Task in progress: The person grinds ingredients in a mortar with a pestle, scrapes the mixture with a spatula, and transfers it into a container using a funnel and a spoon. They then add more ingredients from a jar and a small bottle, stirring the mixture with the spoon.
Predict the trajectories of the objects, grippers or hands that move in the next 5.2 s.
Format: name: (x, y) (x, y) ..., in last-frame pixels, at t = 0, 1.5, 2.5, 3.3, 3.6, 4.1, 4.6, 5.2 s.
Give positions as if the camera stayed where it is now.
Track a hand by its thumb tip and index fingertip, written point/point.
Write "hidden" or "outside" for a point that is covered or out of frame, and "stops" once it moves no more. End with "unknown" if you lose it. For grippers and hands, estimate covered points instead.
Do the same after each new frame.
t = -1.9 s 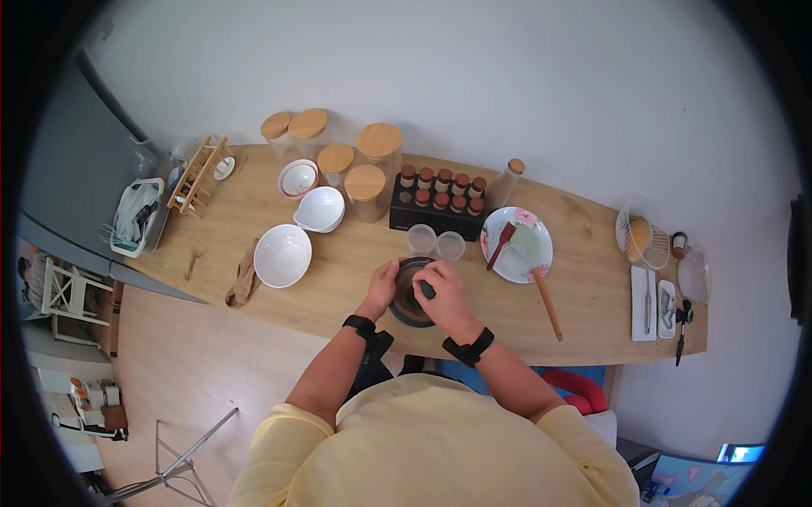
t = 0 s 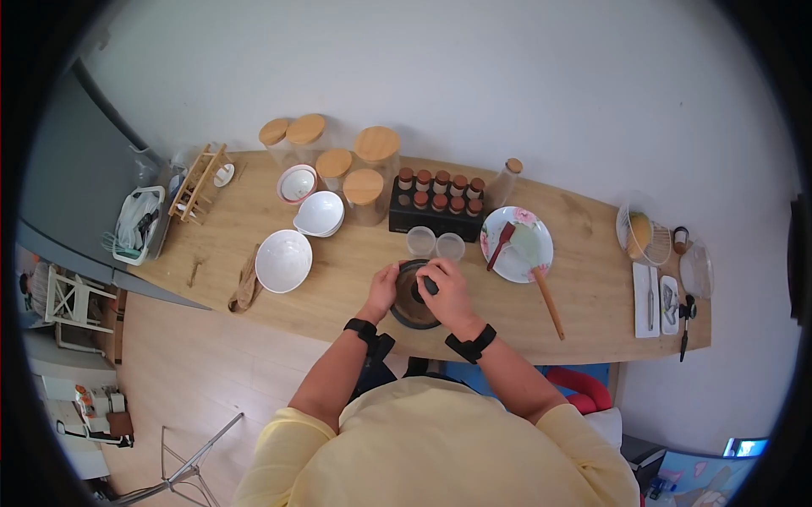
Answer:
black stone pestle: (428, 288) (424, 286) (432, 289) (424, 290) (440, 281) (444, 298) (426, 284) (423, 285)
right hand: (421, 281)/(422, 275) (416, 279)/(418, 273) (425, 283)/(426, 276) (420, 283)/(421, 277) (435, 275)/(437, 269) (439, 292)/(441, 288) (421, 280)/(423, 275) (418, 285)/(419, 280)

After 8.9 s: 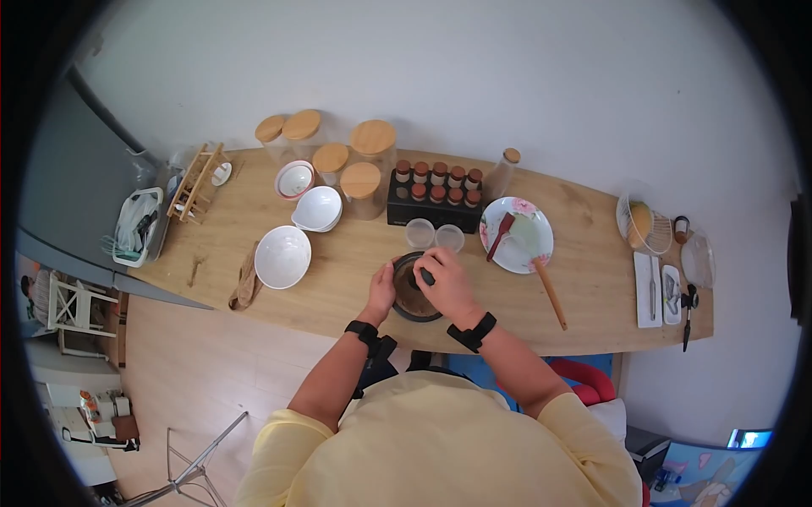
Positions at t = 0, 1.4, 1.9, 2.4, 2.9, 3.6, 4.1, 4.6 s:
black stone pestle: (424, 278) (454, 270) (461, 268) (467, 270) (465, 301) (487, 286) (483, 279) (485, 279)
right hand: (420, 272)/(421, 267) (455, 258)/(459, 254) (465, 256)/(471, 251) (472, 259)/(483, 255) (463, 319)/(466, 317) (483, 300)/(493, 298) (477, 290)/(489, 288) (539, 289)/(541, 291)

